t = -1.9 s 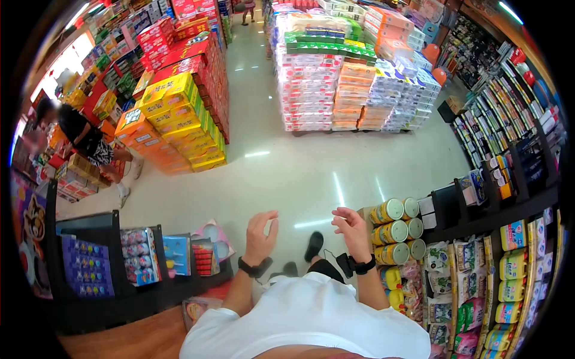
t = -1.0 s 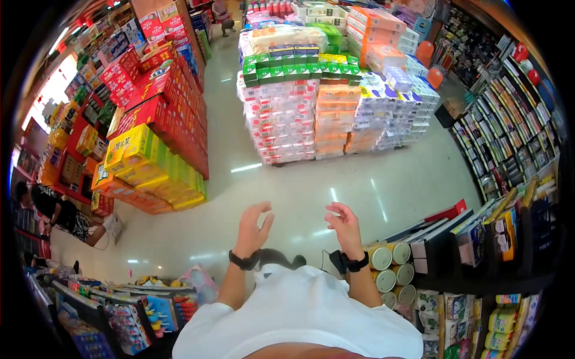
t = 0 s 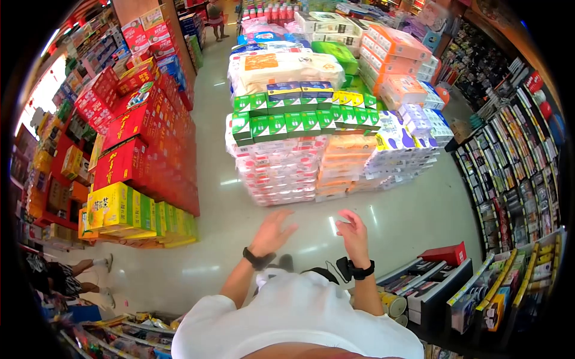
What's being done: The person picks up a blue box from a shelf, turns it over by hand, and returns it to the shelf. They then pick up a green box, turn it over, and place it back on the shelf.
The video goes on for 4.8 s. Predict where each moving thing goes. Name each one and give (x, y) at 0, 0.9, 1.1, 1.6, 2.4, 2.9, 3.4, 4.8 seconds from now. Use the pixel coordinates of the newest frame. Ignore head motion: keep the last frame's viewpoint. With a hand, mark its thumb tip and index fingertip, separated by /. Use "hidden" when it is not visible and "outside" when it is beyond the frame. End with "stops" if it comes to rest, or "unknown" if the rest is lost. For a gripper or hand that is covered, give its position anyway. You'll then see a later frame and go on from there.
blue box with yellow stripe: (316, 90) (316, 90) (316, 90) (316, 90) (319, 98) (313, 108) (278, 159) outside
left hand: (295, 227)/(291, 212) (308, 149)/(301, 136) (316, 129)/(307, 118) (321, 107)/(310, 93) (318, 100)/(310, 89) (322, 111)/(310, 102) (301, 172)/(285, 172) outside
right hand: (338, 223)/(342, 211) (341, 135)/(340, 128) (343, 127)/(343, 119) (337, 104)/(339, 99) (333, 101)/(335, 97) (335, 109)/(336, 103) (308, 142)/(302, 135) outside

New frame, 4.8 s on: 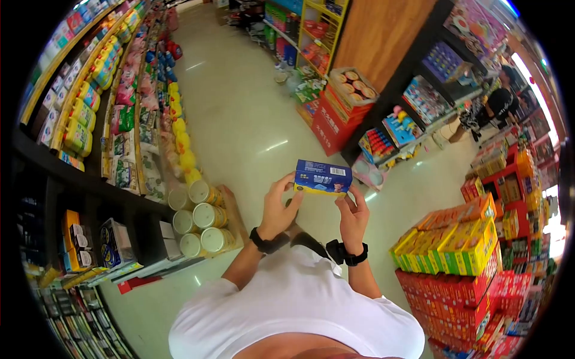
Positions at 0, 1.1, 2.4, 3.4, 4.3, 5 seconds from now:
blue box with yellow stripe: (323, 178) (273, 65) (276, 16) (324, 4) (339, 9) (337, 9)
left hand: (301, 195)/(294, 174) (260, 74)/(254, 64) (266, 18)/(265, 16) (314, 5)/(316, 2) (328, 8)/(333, 7) (329, 8)/(333, 6)
right hand: (339, 200)/(346, 185) (289, 73)/(291, 72) (287, 18)/(287, 21) (321, 6)/(328, 9) (331, 8)/(340, 14) (330, 18)/(338, 26)

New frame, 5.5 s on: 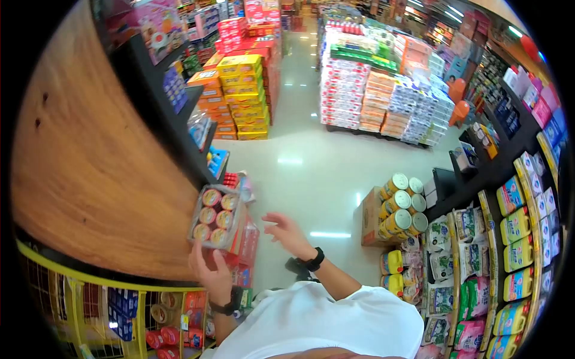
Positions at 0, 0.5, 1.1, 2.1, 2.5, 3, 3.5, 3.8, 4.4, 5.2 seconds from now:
left hand: (215, 252)/(199, 239) (304, 186)/(300, 170) (333, 117)/(329, 107) (343, 79)/(338, 74) (350, 68)/(344, 66) (347, 55)/(344, 53) (348, 49)/(343, 46) (351, 46)/(345, 43) (354, 42)/(346, 44) (349, 42)/(339, 39)
right hand: (269, 226)/(266, 214) (353, 191)/(352, 186) (371, 133)/(373, 131) (363, 88)/(366, 87) (365, 83)/(367, 84) (368, 66)/(371, 66) (363, 53)/(365, 54) (360, 49)/(362, 50) (357, 43)/(359, 46) (350, 43)/(350, 42)

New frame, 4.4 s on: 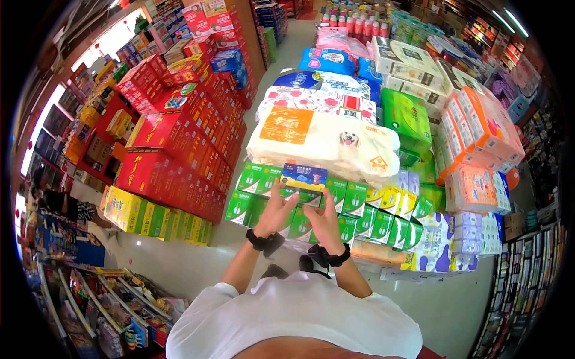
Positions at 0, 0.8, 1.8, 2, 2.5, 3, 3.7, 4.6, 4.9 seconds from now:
blue box with yellow stripe: (304, 177) (250, 221) outside outside outside outside outside hidden hidden
left hand: (298, 197)/(280, 183) (244, 257)/(219, 234) outside outside outside outside unknown
right hand: (306, 207)/(323, 191) (264, 236)/(274, 215) outside outside outside outside outside unknown

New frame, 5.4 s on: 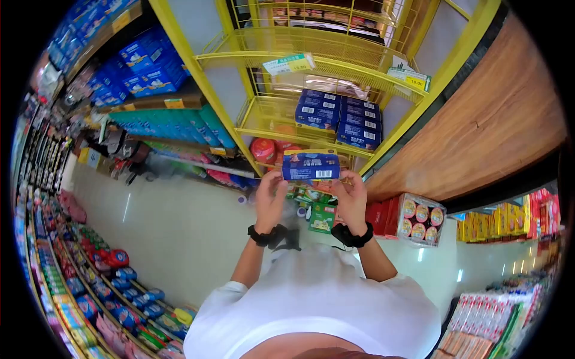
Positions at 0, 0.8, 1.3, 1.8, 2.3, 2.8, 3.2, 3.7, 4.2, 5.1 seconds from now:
blue box with yellow stripe: (311, 165) (315, 130) (316, 127) (316, 127) (316, 127) hidden hidden hidden hidden hidden
left hand: (285, 183)/(281, 174) (295, 143)/(290, 124) (301, 146)/(293, 125) (346, 183)/(343, 166) (422, 280)/(429, 267) (444, 312)/(451, 305) (465, 319)/(467, 314) (475, 319)/(477, 314) (491, 317)/(493, 312) (511, 312)/(513, 306)
right hand: (334, 182)/(338, 174) (319, 150)/(340, 138) (317, 155)/(336, 140) (382, 221)/(398, 210) (425, 311)/(432, 306) (436, 339)/(438, 337) (456, 336)/(457, 335) (474, 326)/(473, 324) (491, 327)/(491, 326) (507, 322)/(506, 322)

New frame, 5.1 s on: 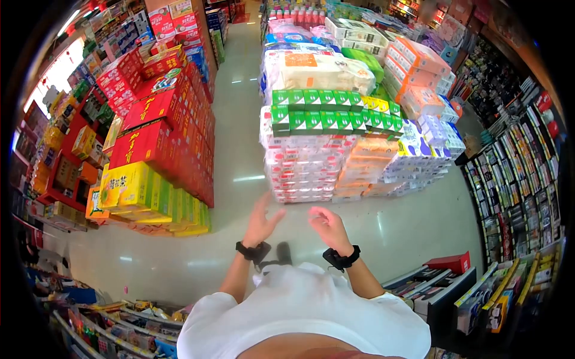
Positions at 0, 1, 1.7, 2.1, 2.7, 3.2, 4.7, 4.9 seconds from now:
small green and white box: (280, 118) (280, 118) (279, 123) (305, 132) (368, 200) (393, 305) outside outside
left hand: (283, 212)/(269, 193) (281, 124)/(270, 120) (276, 119)/(273, 117) (294, 129)/(294, 121) (358, 188)/(364, 183) (391, 299)/(398, 296) outside outside
right hand: (310, 221)/(311, 209) (293, 133)/(294, 125) (292, 127)/(292, 120) (310, 138)/(315, 131) (358, 213)/(371, 211) (381, 322)/(390, 323) outside outside

